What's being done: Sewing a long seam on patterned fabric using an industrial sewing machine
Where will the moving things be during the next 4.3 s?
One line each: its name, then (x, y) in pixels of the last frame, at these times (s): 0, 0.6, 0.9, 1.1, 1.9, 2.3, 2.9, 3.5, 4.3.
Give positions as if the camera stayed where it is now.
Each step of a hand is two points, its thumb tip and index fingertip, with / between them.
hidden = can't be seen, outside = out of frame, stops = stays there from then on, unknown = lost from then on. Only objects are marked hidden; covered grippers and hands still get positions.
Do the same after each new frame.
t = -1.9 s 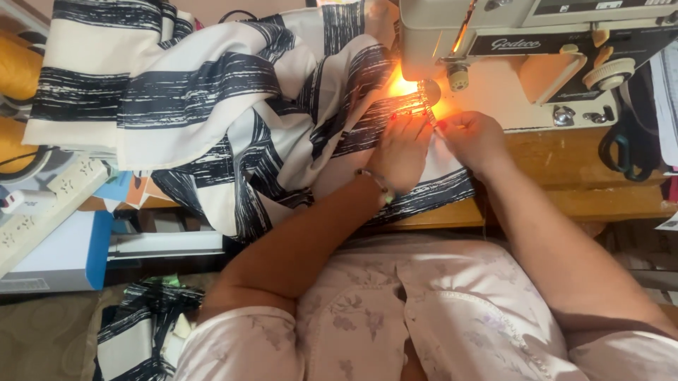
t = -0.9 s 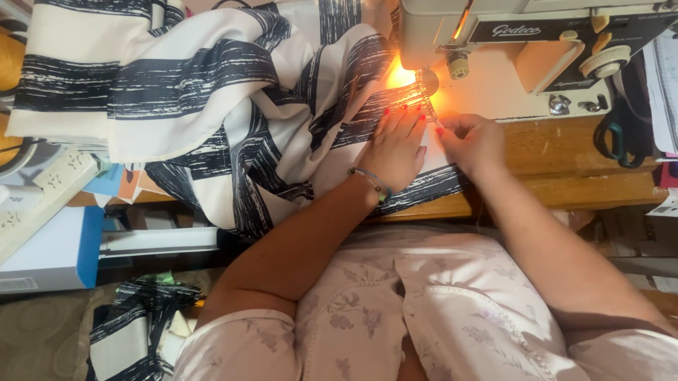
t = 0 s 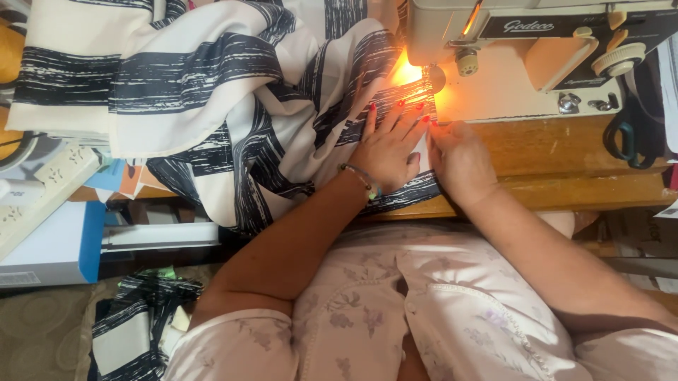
left hand: (416, 161)/(426, 124) (414, 158)/(424, 122) (413, 151)/(424, 116) (411, 143)/(421, 111) (411, 128)/(420, 99) (412, 119)/(418, 95) (419, 123)/(421, 111) (411, 143)/(440, 124) (431, 131)/(427, 106)
right hand: (428, 137)/(433, 141) (429, 140)/(429, 129) (430, 142)/(428, 123) (428, 137)/(433, 130) (424, 121)/(429, 102) (425, 115)/(430, 96) (453, 103)/(452, 114) (443, 118)/(446, 119) (437, 112)/(446, 107)

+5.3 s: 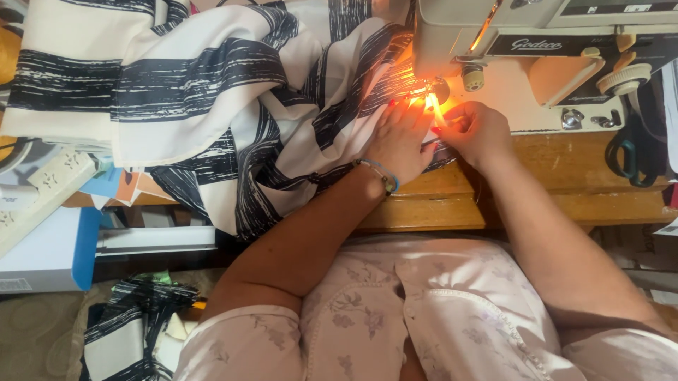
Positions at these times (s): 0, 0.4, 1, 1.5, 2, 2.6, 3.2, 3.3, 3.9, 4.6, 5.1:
left hand: (437, 148)/(431, 116) (437, 147)/(430, 116) (435, 146)/(441, 123) (445, 130)/(444, 124) (448, 119)/(452, 117) (442, 119)/(444, 122) (445, 129)/(440, 130) (445, 125)/(442, 129) (449, 122)/(449, 124) (450, 115)/(446, 116) (449, 114)/(447, 113)
right hand: (441, 132)/(449, 120) (448, 141)/(454, 130) (445, 147)/(455, 140) (471, 123)/(469, 143) (453, 151)/(465, 139) (454, 149)/(454, 142) (450, 139)/(457, 143) (451, 141)/(459, 145) (453, 136)/(461, 133) (455, 131)/(459, 135) (458, 129)/(457, 137)

